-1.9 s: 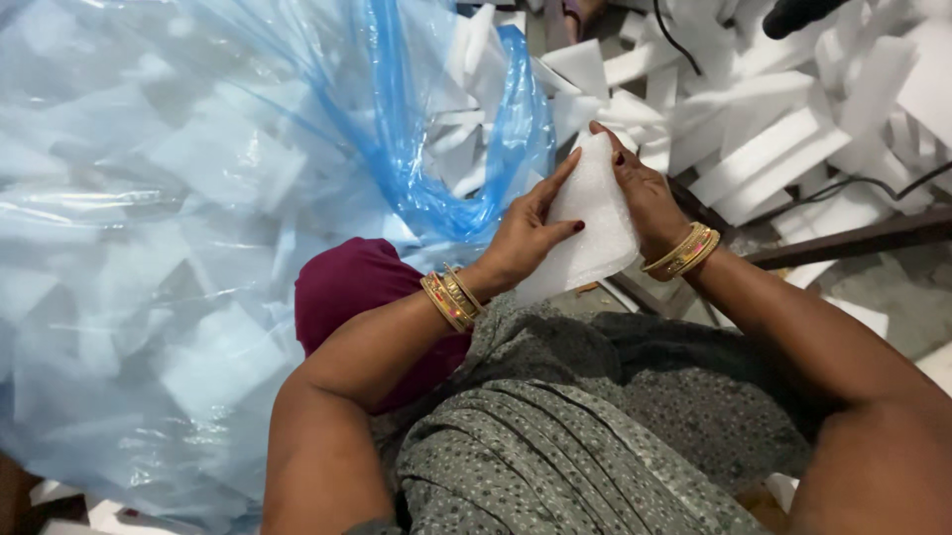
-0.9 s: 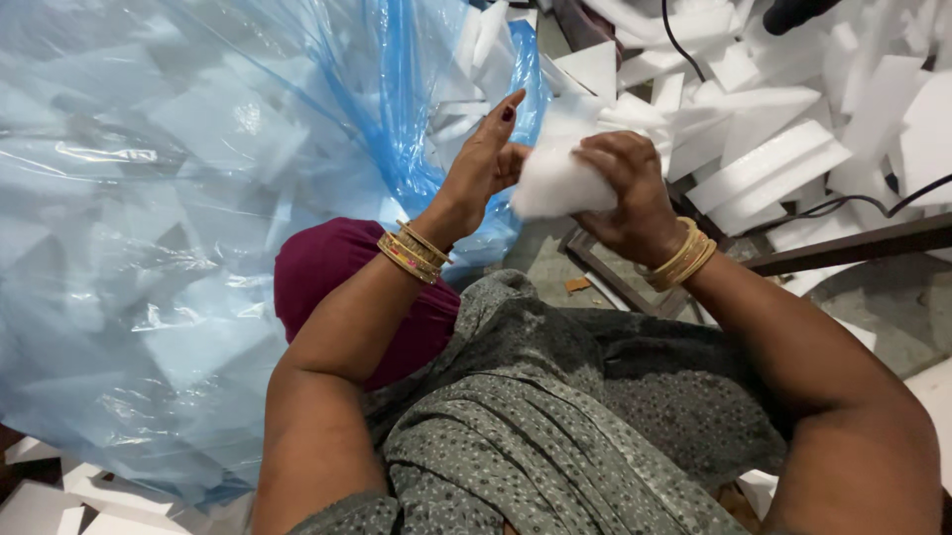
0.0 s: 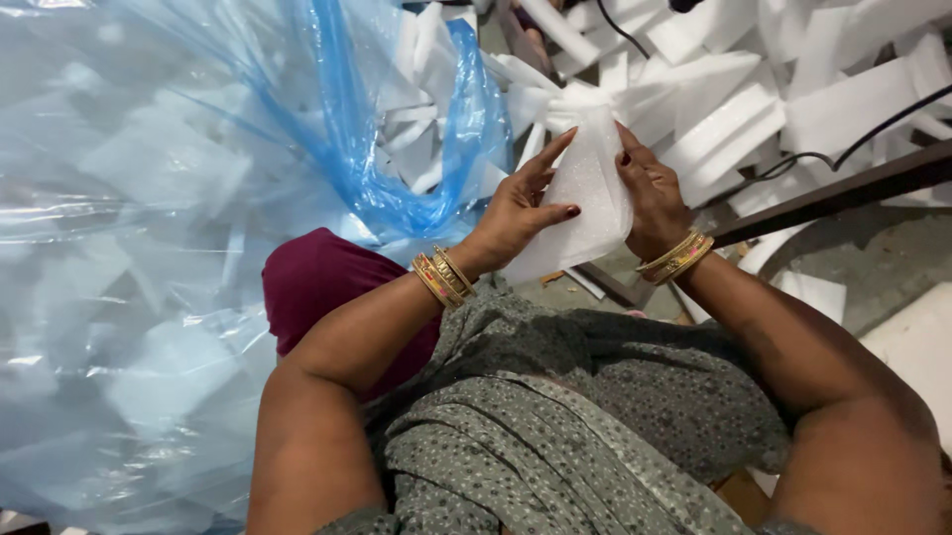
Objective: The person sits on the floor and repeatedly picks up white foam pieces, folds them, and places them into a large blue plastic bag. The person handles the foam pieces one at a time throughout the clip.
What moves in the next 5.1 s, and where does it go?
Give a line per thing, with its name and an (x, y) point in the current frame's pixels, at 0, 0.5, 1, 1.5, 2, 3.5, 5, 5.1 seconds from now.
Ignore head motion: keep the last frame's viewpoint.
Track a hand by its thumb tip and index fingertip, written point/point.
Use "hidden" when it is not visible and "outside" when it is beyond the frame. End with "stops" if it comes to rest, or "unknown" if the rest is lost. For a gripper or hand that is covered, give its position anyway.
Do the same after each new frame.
white foam corner cap: (583, 196) (624, 132) (643, 77) (605, 198) (583, 202) hidden (176, 125) (242, 109)
left hand: (578, 217)/(572, 132) (616, 114)/(626, 53) (636, 60)/outside (598, 197)/(607, 111) (583, 213)/(592, 122) (304, 23)/(303, 4) (175, 130)/(48, 72) (260, 149)/(189, 73)
right hand: (621, 155)/(607, 125) (713, 73)/(660, 51) (742, 26)/outside (649, 200)/(648, 104) (608, 236)/(632, 117) (618, 233)/(613, 218) (597, 244)/(589, 226) (588, 243)/(582, 226)

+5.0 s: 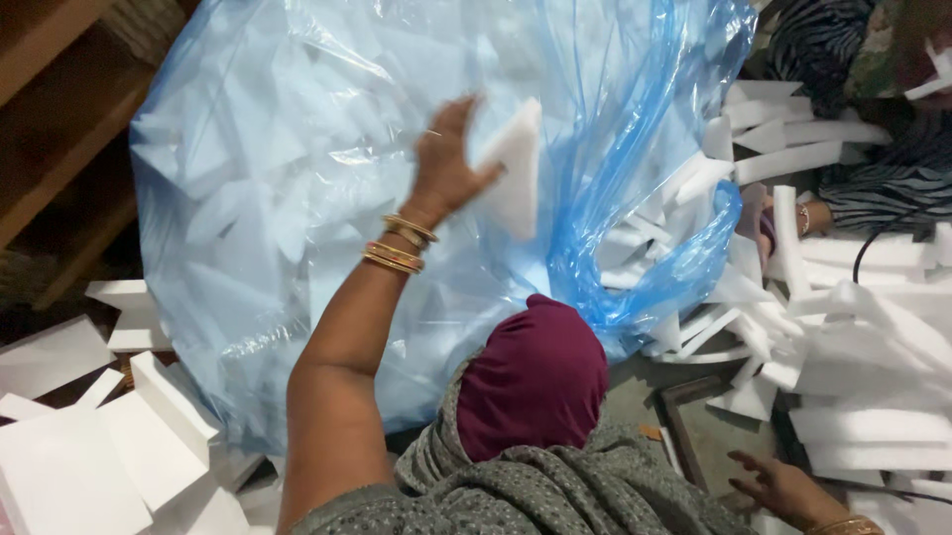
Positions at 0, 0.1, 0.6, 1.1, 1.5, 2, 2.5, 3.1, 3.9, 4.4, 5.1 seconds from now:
white foam corner cap: (513, 166) (553, 179) (604, 224) (751, 15) hidden hidden hidden hidden hidden hidden hidden
long white foam strip: hidden hidden hidden hidden hidden hidden hidden hidden (723, 385) (737, 389) (658, 327)
left hand: (505, 165)/(478, 87) (536, 210)/(544, 135) (595, 268)/(629, 245) (655, 149)/(704, 146) (631, 196)/(671, 149) (646, 328)/(688, 308) (652, 397)/(696, 373) (614, 333)/(638, 294) (611, 330)/(640, 300) (689, 388)/(743, 340) (731, 275)/(710, 285)
right hand: (728, 479)/(724, 453) (721, 472)/(717, 447) (718, 466)/(714, 435) (717, 474)/(713, 439) (726, 466)/(723, 427) (729, 453)/(727, 427) (790, 451)/(801, 442) (763, 399)/(786, 392) (697, 423)/(701, 415) (755, 410)/(774, 394) (642, 366)/(677, 346)

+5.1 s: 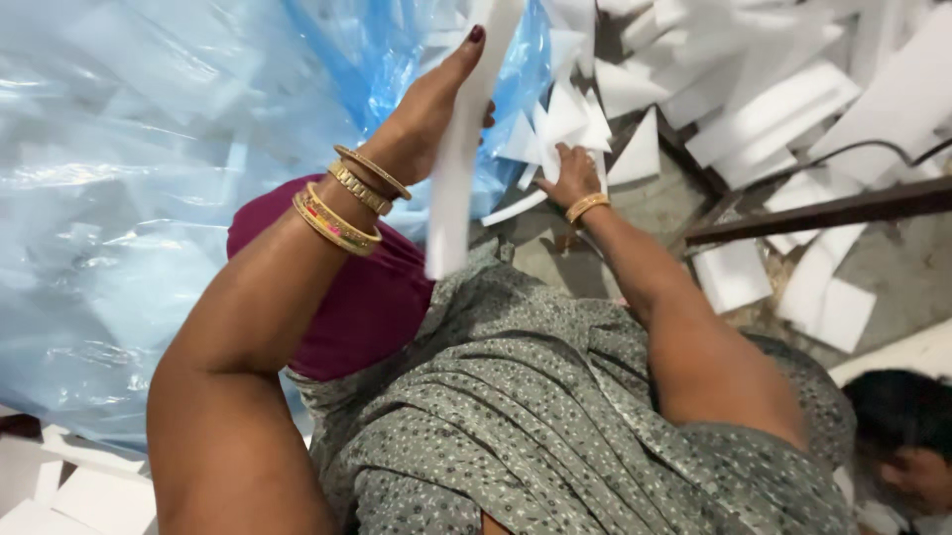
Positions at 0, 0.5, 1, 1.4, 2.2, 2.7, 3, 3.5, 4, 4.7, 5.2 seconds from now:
long white foam strip: (463, 141) (468, 130) (510, 145) (529, 165) (559, 189) (675, 96) (708, 102) (605, 191) (584, 192) (498, 122) (458, 102)
white foam triangle: (565, 122) (571, 142) (572, 111) (583, 123) (616, 160) (732, 66) (773, 67) (680, 143) (653, 149) (550, 130) (505, 73)
left hand: (480, 40)/(496, 64) (480, 36)/(476, 22) (507, 41)/(532, 10) (530, 72)/(563, 46) (575, 97)/(602, 71) outside/(732, 16) outside/(770, 9) (629, 90)/(643, 24) (607, 93)/(613, 24) (486, 9)/(510, 12) outside
right hand: (539, 181)/(559, 143) (590, 164)/(580, 142) (610, 152)/(605, 60) (606, 155)/(616, 79) (641, 179)/(650, 113) (750, 85)/(756, 21) (802, 67)/(808, 2) (715, 160)/(719, 84) (676, 160)/(682, 80) (558, 143)/(561, 148) (534, 202)/(536, 184)

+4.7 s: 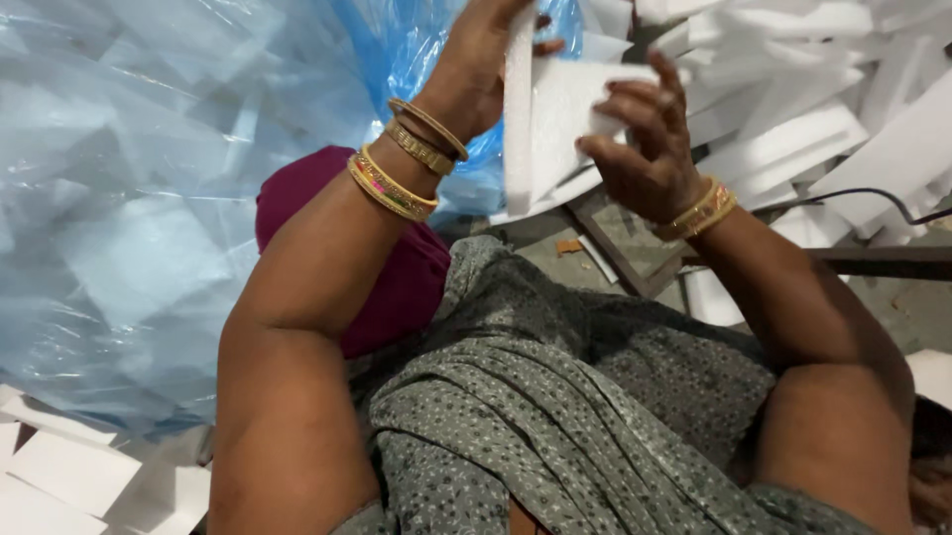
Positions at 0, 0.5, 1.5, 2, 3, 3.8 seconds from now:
long white foam strip: (519, 104) (485, 78) (522, 119) (543, 128) (552, 140) (572, 164)
white foam triangle: (573, 116) (536, 55) (551, 173) (565, 185) (559, 206) (587, 220)
white foam triangle: hidden (582, 127) (631, 109) (615, 83) (651, 169) (633, 142)
left hand: outside outside (561, 61)/(545, 19) (576, 75)/(577, 18) (577, 84)/(587, 53) (598, 107)/(622, 74)
right hand: (581, 128)/(585, 132) (531, 196)/(534, 179) (652, 142)/(678, 115) (608, 160)/(645, 108) (677, 160)/(664, 130) (659, 147)/(674, 96)

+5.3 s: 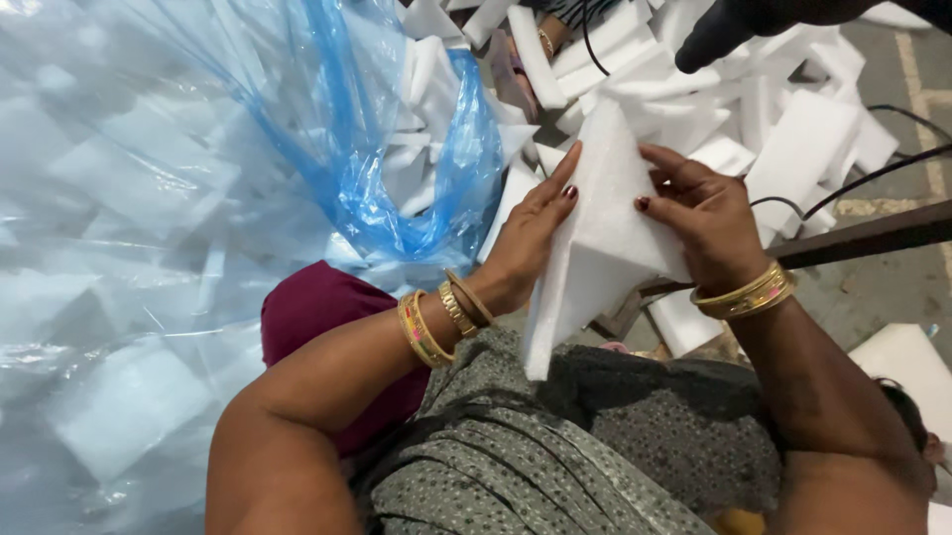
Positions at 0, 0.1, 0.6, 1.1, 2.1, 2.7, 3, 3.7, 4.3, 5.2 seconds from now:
long white foam strip: (562, 245) (556, 242) (536, 231) (457, 176) (520, 140) (587, 246) (619, 244) (659, 153) (646, 264) (596, 278)
white foam triangle: (592, 285) (584, 282) (552, 260) (539, 214) (503, 83) hidden hidden hidden hidden hidden
white foam triangle: (617, 201) (612, 196) (582, 183) (479, 119) (445, 145) (541, 240) (571, 242) (610, 119) (607, 250) (555, 258)
left hand: (573, 194)/(582, 144) (567, 200)/(573, 146) (550, 193)/(540, 127) (467, 135)/(475, 102) (443, 164)/(389, 97) (532, 231)/(532, 164) (560, 232)/(566, 166) (610, 86)/(618, 17) (604, 232)/(598, 171) (564, 251)/(565, 174)
right hand: (642, 205)/(640, 151) (633, 206)/(631, 150) (597, 191)/(597, 136) (601, 119)/(578, 88) (576, 74)/(591, 28) (578, 165)/(558, 149) (615, 161)/(587, 153) (702, 5)/outside (641, 164)/(613, 142) (602, 131)/(553, 111)

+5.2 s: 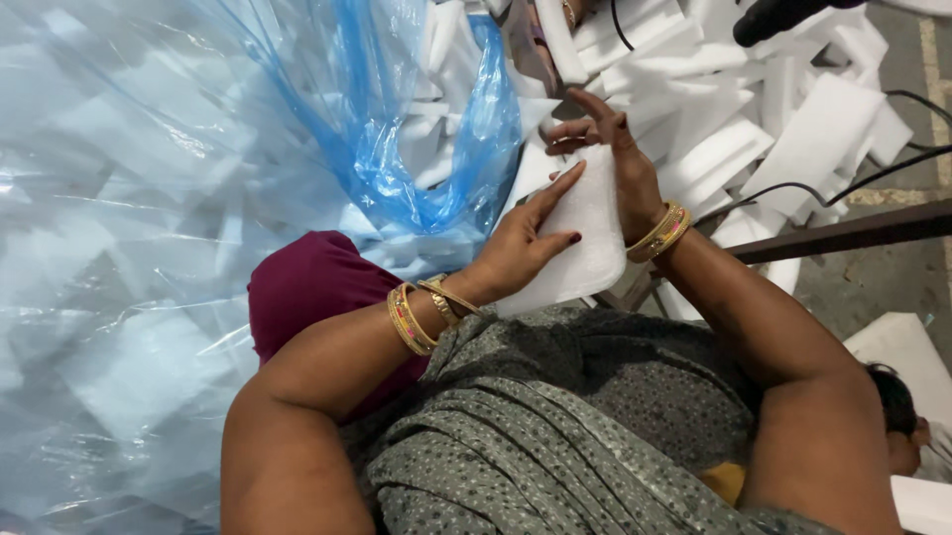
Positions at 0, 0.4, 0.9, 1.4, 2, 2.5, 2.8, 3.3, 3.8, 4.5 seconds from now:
long white foam strip: (610, 267) (595, 156) (595, 135) (627, 224) (672, 219) (697, 117) (710, 184) (660, 254) (626, 249) (537, 195)
white foam triangle: hidden (525, 134) (554, 74) hidden hidden hidden hidden hidden hidden (588, 153)
white foam triangle: (568, 245) (553, 179) (533, 161) (578, 213) (622, 198) (652, 80) (655, 159) (627, 226) (585, 216) (512, 132)
left hand: (578, 238)/(583, 159) (543, 208)/(551, 112) (516, 151)/(484, 74) (578, 216)/(573, 132) (630, 194)/(641, 110) (663, 64)/outside (664, 142)/(676, 58) (628, 226)/(650, 139) (589, 218)/(604, 138) (505, 90)/(477, 48)
right hand: (626, 114)/(573, 91) (580, 208)/(595, 111) (590, 226)/(616, 153) (634, 162)/(616, 124) (699, 145)/(674, 112) (784, 17)/outside (799, 100)/(726, 54) (694, 212)/(690, 120) (655, 197)/(646, 104) (648, 176)/(649, 164)

